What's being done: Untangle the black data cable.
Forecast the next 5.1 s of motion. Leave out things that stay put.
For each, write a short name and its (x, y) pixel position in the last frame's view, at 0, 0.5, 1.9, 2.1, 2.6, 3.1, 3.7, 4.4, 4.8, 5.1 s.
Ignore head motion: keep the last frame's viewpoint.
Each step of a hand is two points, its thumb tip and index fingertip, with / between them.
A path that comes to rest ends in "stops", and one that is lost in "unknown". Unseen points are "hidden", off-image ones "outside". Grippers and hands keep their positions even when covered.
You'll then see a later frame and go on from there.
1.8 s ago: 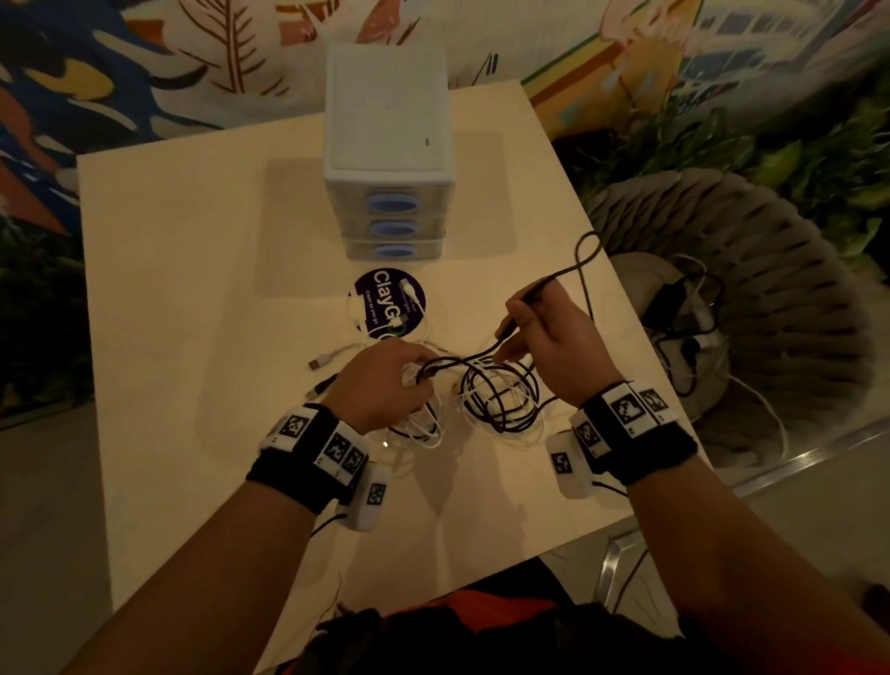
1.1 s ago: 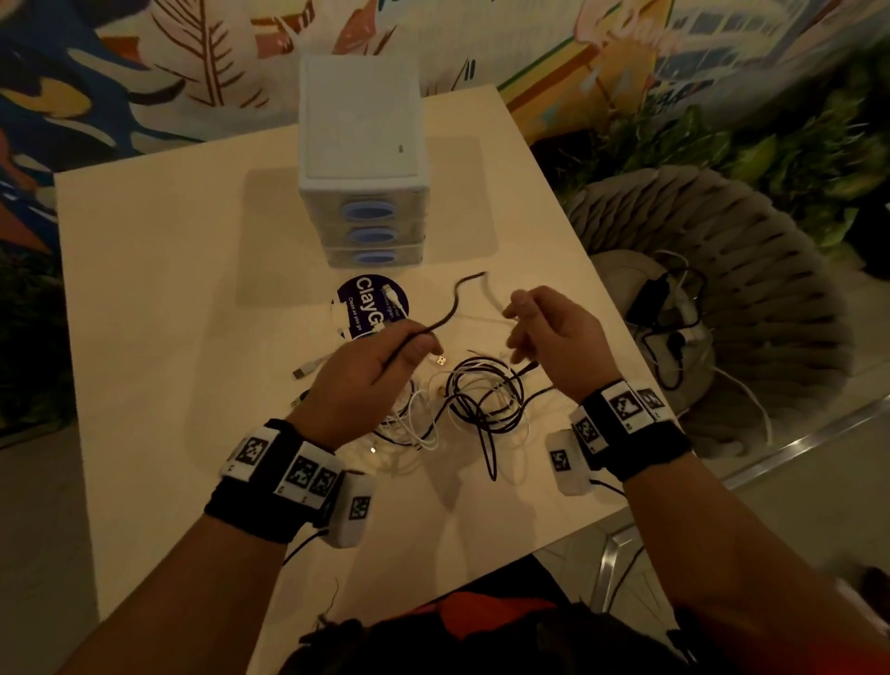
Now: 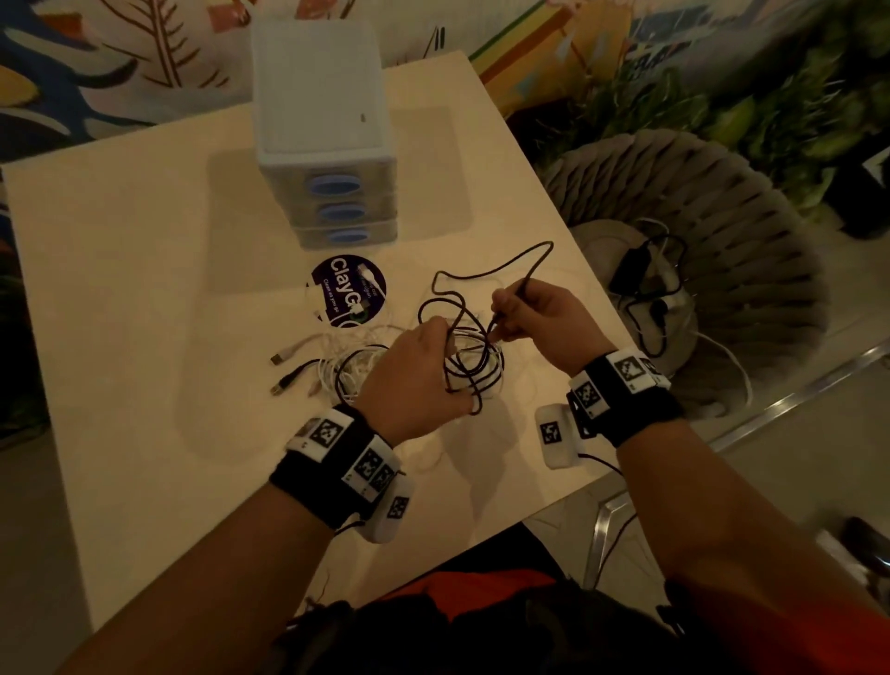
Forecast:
black data cable: (470, 348) (478, 341) (448, 345) (450, 347) (448, 365) (428, 361) (432, 362) (404, 331) (430, 347) (408, 340)
left hand: (472, 393)/(446, 358) (492, 407)/(455, 358) (424, 335)/(408, 322) (424, 347)/(432, 323) (452, 400)/(450, 356) (361, 335)/(360, 268) (343, 322)/(352, 319) (366, 277)/(340, 254) (437, 355)/(444, 367) (360, 290)/(391, 307)
right hand: (494, 293)/(495, 307) (523, 278)/(517, 298) (476, 351)/(482, 363) (460, 362)/(459, 371) (457, 313)/(455, 325) (491, 351)/(480, 363) (500, 370)/(497, 349) (401, 348)/(422, 366) (408, 278)/(402, 316) (441, 372)/(430, 366)

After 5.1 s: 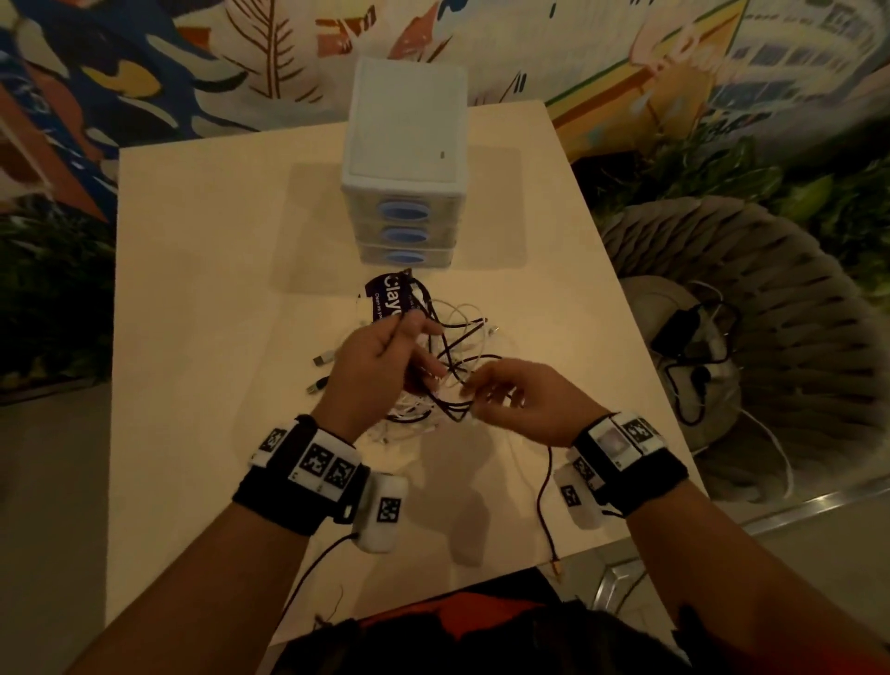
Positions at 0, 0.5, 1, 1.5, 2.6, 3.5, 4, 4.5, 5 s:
black data cable: (448, 367) (448, 363) (437, 354) (431, 344) (433, 348) (454, 344) (475, 368) stops
left hand: (413, 313)/(438, 333) (424, 296)/(447, 311) (383, 281)/(399, 282) (360, 280)/(394, 292) (245, 303)/(291, 336) (401, 319)/(385, 276) (490, 307)/(489, 304) (481, 327)/(472, 268) (444, 326)/(445, 314)
right hand: (474, 403)/(465, 395) (442, 407)/(446, 408) (457, 401)/(456, 401) (458, 404)/(468, 411) (515, 278)/(487, 296) (513, 326)/(489, 331) (514, 342)/(492, 346) (470, 309)/(458, 304) (501, 305)/(484, 292)

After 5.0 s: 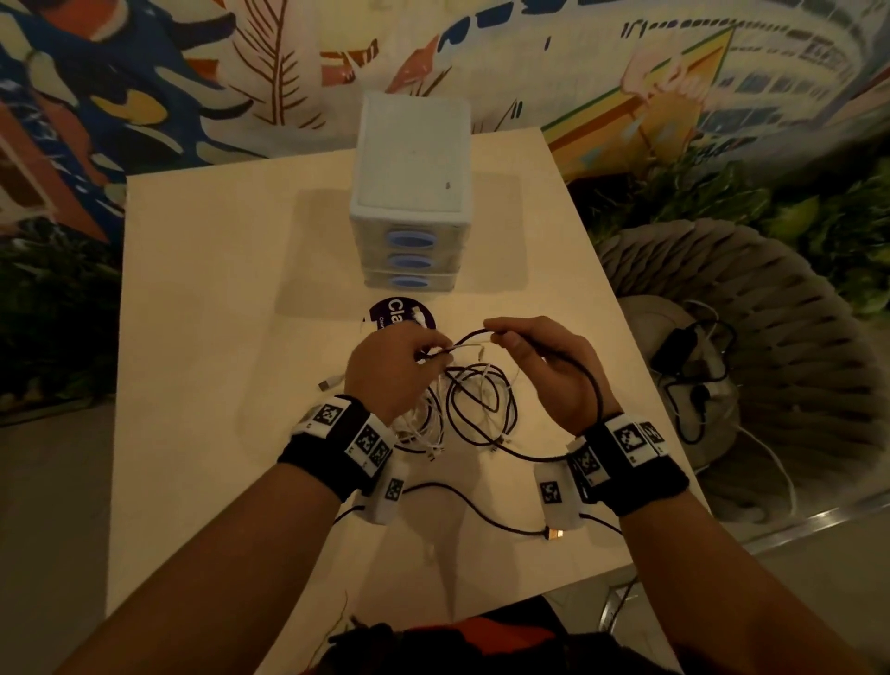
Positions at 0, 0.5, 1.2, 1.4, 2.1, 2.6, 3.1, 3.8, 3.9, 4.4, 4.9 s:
black data cable: (478, 397) (483, 395) (469, 409) (475, 401) (465, 402) (469, 393) (459, 397) (442, 386) (451, 385) (469, 377) (475, 383)
tangled white cables: (419, 420) (419, 420) (419, 420) (419, 420) (419, 420) (419, 420) (419, 420) (398, 426) (405, 424) (413, 431) (411, 423)
left hand: (450, 352)/(451, 340) (463, 333)/(464, 336) (463, 361)/(458, 363) (443, 376)/(438, 374) (444, 336)/(443, 332) (428, 377)/(404, 406) (434, 340)/(428, 372) (422, 354)/(430, 375) (429, 368)/(420, 401) (429, 389)/(431, 394) (423, 398)/(419, 400)
right hand: (508, 334)/(491, 321) (510, 341)/(494, 321) (460, 346)/(467, 349) (486, 320)/(498, 332) (457, 347)/(461, 361) (525, 260)/(505, 279) (456, 361)/(460, 346) (421, 366)/(428, 378) (435, 337)/(433, 352) (425, 368)/(422, 369) (484, 311)/(479, 309)

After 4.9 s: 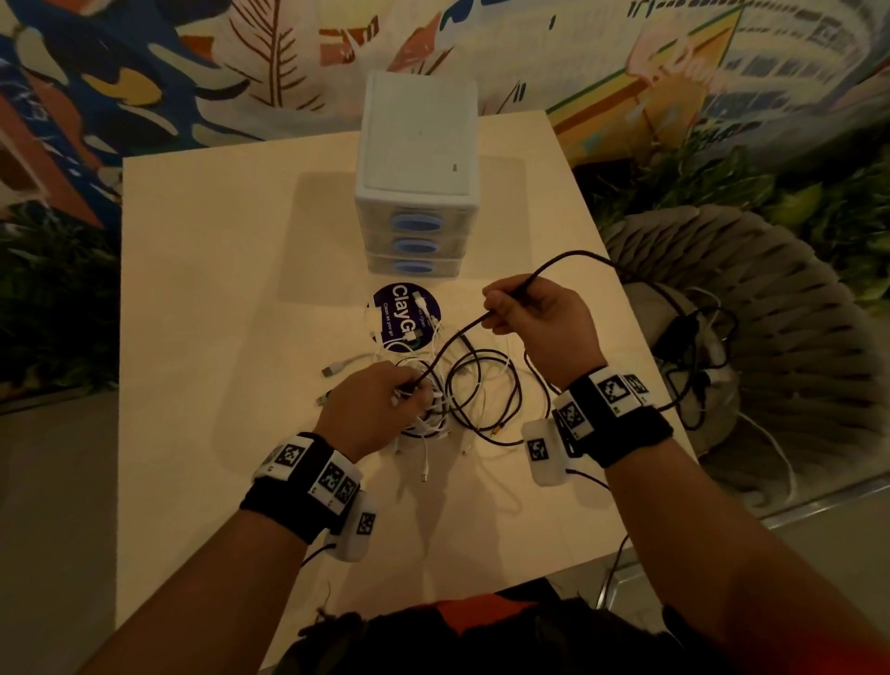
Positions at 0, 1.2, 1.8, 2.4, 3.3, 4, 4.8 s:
black data cable: (483, 369) (529, 377) (493, 384) (459, 380) (460, 396) (437, 395) (434, 392)
tangled white cables: (424, 406) (449, 393) stops
left hand: (430, 384)/(425, 385) (485, 380)/(460, 296) (350, 272)/(382, 289) (284, 313)/(309, 279) (476, 397)/(474, 389) (428, 427)/(441, 414) (400, 410)/(427, 386)
right hand: (493, 296)/(488, 294) (585, 316)/(585, 354) (578, 327)/(570, 355) (550, 365)/(548, 371) (460, 333)/(458, 337) (470, 354)/(453, 352) (470, 362)/(455, 359)

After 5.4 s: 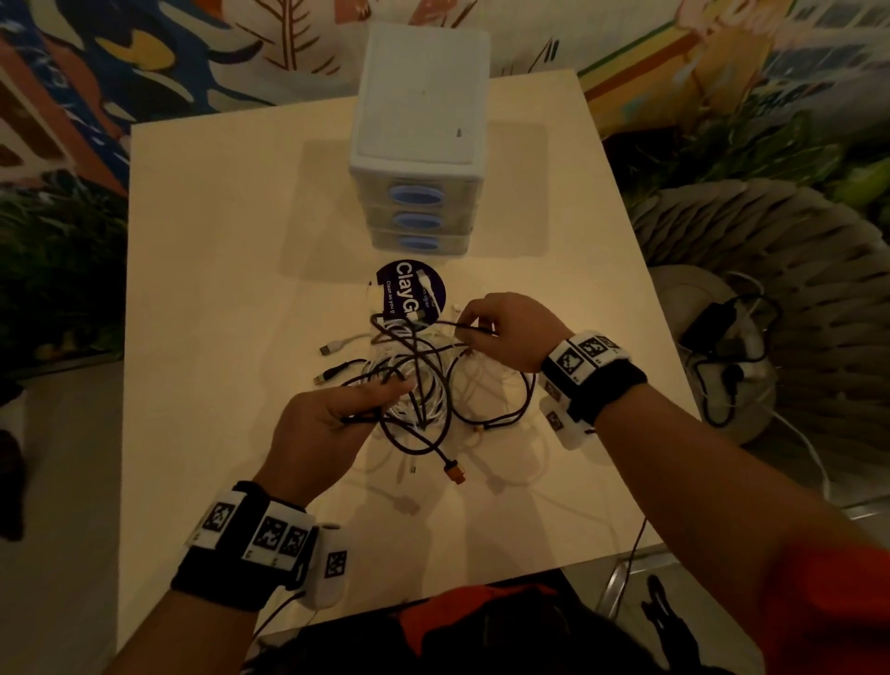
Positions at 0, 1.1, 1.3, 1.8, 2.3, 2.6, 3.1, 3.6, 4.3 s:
black data cable: (434, 379) (437, 378) (438, 369) (451, 351) (457, 347) (434, 336) (426, 324) (414, 315) (435, 314)
tangled white cables: (409, 384) (409, 384) (409, 384) (409, 384) (409, 384) (409, 384) (391, 381) (400, 383) (404, 389)
left hand: (383, 408)/(407, 382) (375, 410)/(396, 383) (377, 414)/(399, 396) (455, 359)/(471, 318) (458, 348)/(461, 329) (417, 320)/(417, 298) (385, 299)/(390, 285) (370, 285)/(368, 287) (404, 320)/(404, 318)
right hand: (459, 330)/(460, 330) (490, 354)/(499, 352) (488, 326)/(492, 328) (465, 359)/(469, 338) (471, 368)/(470, 345) (491, 364)/(493, 359) (481, 388)/(494, 383) (486, 398)/(497, 402) (513, 297)/(498, 311)

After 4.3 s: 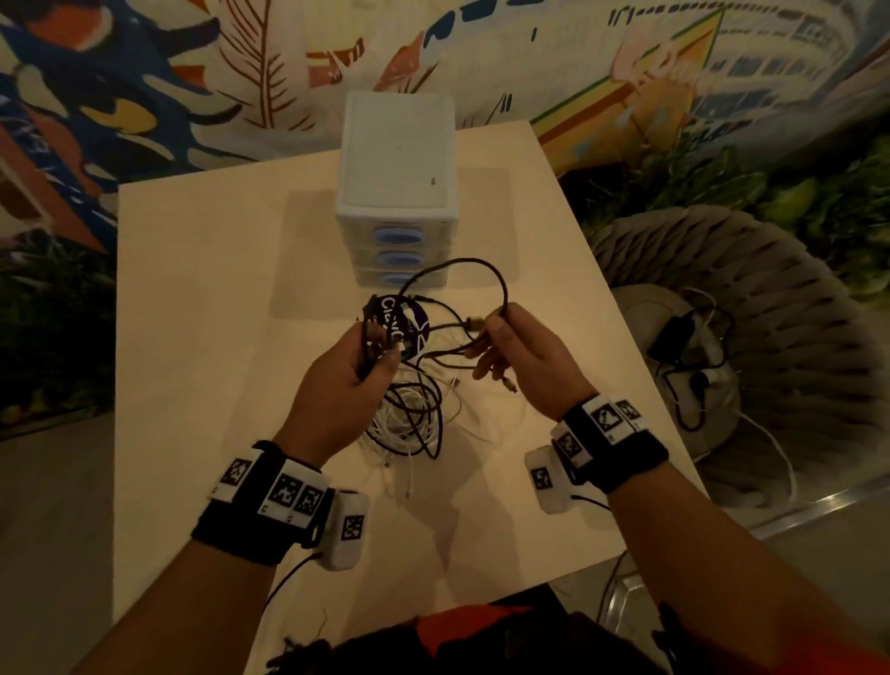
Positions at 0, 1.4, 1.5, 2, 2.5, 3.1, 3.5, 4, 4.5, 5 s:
black data cable: (424, 341) (373, 334) (368, 335) (362, 350) (385, 356) (393, 377) (379, 365) (383, 360) (386, 364) (390, 354)
tangled white cables: (406, 413) (406, 413) (390, 415) (390, 421) (391, 433) (390, 432) (383, 433) (378, 443) (380, 442) (383, 436)
left hand: (396, 349)/(396, 346) (348, 313)/(367, 338) (344, 310)/(361, 334) (338, 311)/(352, 334) (385, 333)/(397, 349) (379, 343)/(392, 365) (365, 331)/(383, 348) (369, 326)/(385, 340) (366, 334)/(384, 338) (366, 318)/(386, 335)
right hand: (493, 321)/(481, 335) (417, 336)/(410, 303) (407, 352)/(402, 332) (440, 370)/(418, 350) (394, 366)/(391, 364) (421, 337)/(382, 321) (425, 395)/(408, 405) (426, 353)/(445, 356) (447, 346)/(473, 318) (474, 363)/(464, 362)

